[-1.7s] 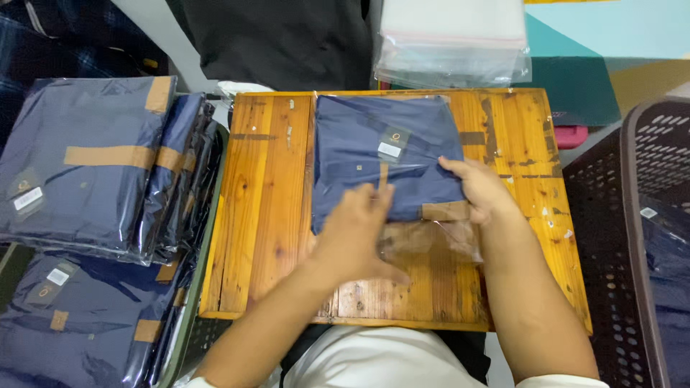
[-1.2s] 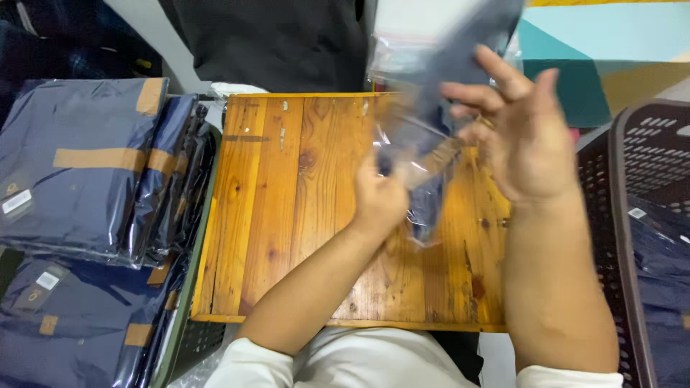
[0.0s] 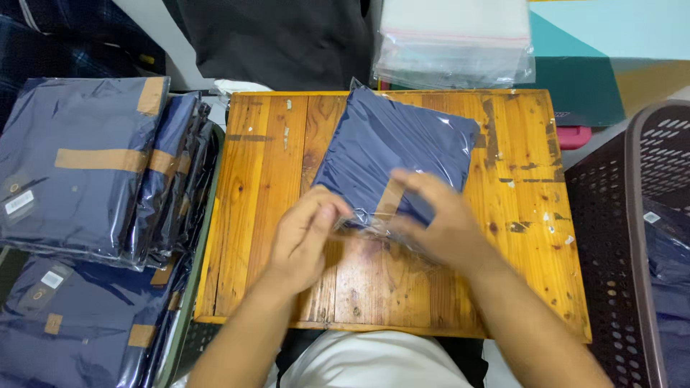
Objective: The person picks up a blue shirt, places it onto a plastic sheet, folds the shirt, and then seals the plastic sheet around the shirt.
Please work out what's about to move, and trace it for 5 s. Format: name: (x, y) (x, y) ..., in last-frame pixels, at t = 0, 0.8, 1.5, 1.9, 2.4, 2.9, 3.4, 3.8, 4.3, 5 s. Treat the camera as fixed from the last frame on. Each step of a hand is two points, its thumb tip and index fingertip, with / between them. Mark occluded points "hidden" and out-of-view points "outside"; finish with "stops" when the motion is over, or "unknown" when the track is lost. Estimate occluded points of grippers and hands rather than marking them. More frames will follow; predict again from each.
left hand: (327, 205)/(352, 214) (349, 231)/(350, 229) (342, 258)/(345, 263) (323, 199)/(317, 192) (324, 183)/(324, 175) (381, 188)/(370, 146) (385, 197)/(374, 155) (388, 153)/(382, 121) (376, 179)/(370, 138) (315, 256)/(316, 243)
right hand: (383, 228)/(393, 174) (537, 184)/(596, 155) (419, 171)/(426, 139) (461, 161)/(464, 158) (450, 144)/(468, 137) (396, 183)/(412, 142) (392, 194)/(409, 149) (396, 145)/(404, 116) (395, 202)/(411, 154) (455, 263)/(453, 261)

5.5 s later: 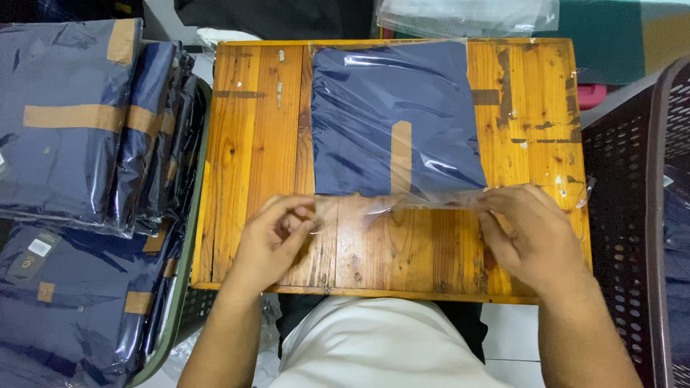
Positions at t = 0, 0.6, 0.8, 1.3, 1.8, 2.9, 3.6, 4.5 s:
blue shirt in clear plastic bag: (396, 122) (395, 123) (397, 121) (393, 132) stops
left hand: (311, 225)/(316, 204) (377, 225)/(370, 217) (371, 230)/(370, 232) (375, 254)/(375, 246) (368, 275)/(382, 257) (389, 229)/(407, 209) (387, 229)/(406, 209) (357, 293)/(360, 255)
right hand: (484, 213)/(479, 204) (462, 227)/(462, 223) (456, 236)/(454, 232) (457, 247)/(455, 244) (409, 194)/(393, 162) (396, 261)/(403, 247) (403, 266)/(409, 245) (462, 266)/(469, 254)

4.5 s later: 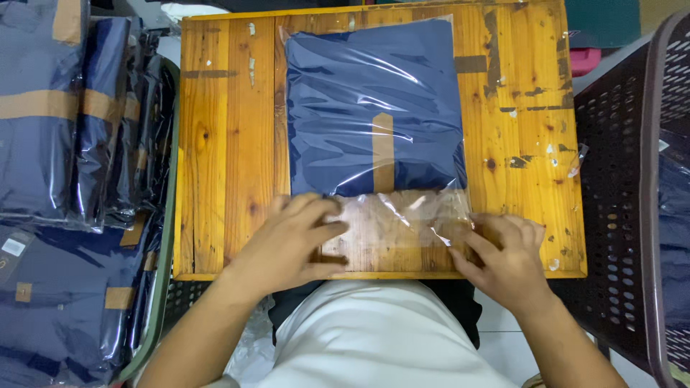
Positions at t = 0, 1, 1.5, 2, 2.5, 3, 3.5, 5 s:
left hand: (343, 276)/(345, 237) (289, 221)/(292, 215) (291, 215)/(299, 211) (296, 205)/(297, 186) (287, 182)/(299, 181) (289, 166)/(299, 175) (283, 162)/(289, 176) (376, 156)/(352, 104)
right hand: (452, 243)/(458, 231) (468, 221)/(470, 217) (477, 219)/(466, 213) (472, 206)/(465, 193) (464, 187)/(451, 188) (468, 162)/(458, 171) (469, 159)/(464, 172) (387, 160)/(407, 108)

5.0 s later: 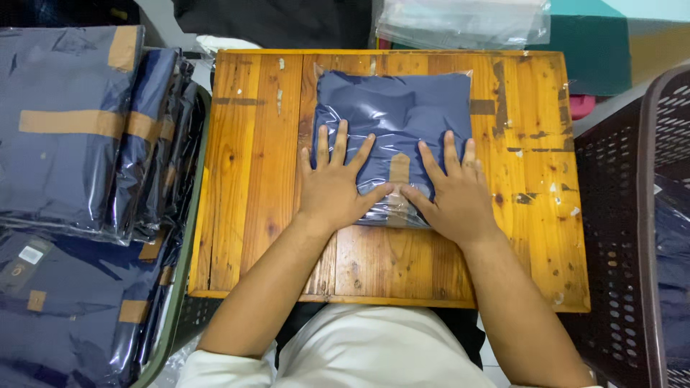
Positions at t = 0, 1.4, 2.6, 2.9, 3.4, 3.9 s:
blue shirt in clear plastic bag: (394, 149) (390, 159) (390, 154) (390, 155) (399, 131) (387, 134)
left hand: (393, 189)/(372, 139) (395, 147)/(381, 111) (387, 136)/(381, 109) (434, 244)/(436, 194) (433, 159)/(443, 137) (315, 153)/(306, 118)
right hand: (402, 192)/(421, 145) (407, 147)/(419, 116) (404, 138)/(414, 113) (469, 144)/(477, 135) (497, 192)/(487, 184) (458, 138)/(456, 126)

